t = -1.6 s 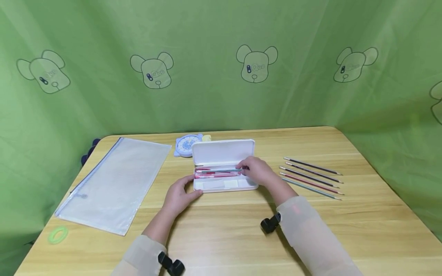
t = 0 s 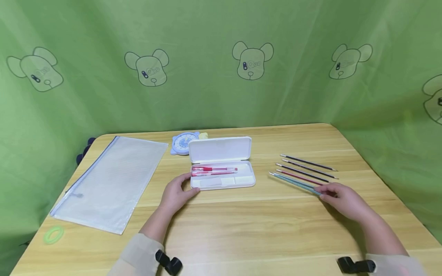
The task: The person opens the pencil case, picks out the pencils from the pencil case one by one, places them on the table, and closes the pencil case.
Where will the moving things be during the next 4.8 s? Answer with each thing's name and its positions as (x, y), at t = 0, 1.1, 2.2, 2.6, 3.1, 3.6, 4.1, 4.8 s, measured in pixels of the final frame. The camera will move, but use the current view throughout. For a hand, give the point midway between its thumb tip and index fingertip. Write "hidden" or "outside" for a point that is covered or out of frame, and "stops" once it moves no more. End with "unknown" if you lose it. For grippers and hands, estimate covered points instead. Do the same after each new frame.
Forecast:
pale yellow pencil: hidden hidden (220, 174) (220, 174) (221, 174) (224, 171) (244, 171) (292, 189)
right hand: (325, 191) (319, 186) (251, 175) (248, 174) (248, 174) (251, 169) (269, 171) (313, 189)

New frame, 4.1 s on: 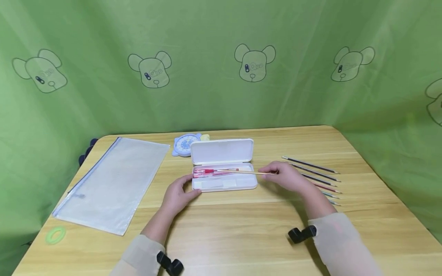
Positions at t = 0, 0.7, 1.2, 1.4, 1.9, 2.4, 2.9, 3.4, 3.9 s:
pale yellow pencil: (245, 172) (293, 191) (312, 200) (313, 201) (311, 204) stops
right hand: (271, 173) (315, 191) (334, 203) (335, 207) (333, 208) (330, 201) (296, 169) (268, 147) (262, 145)

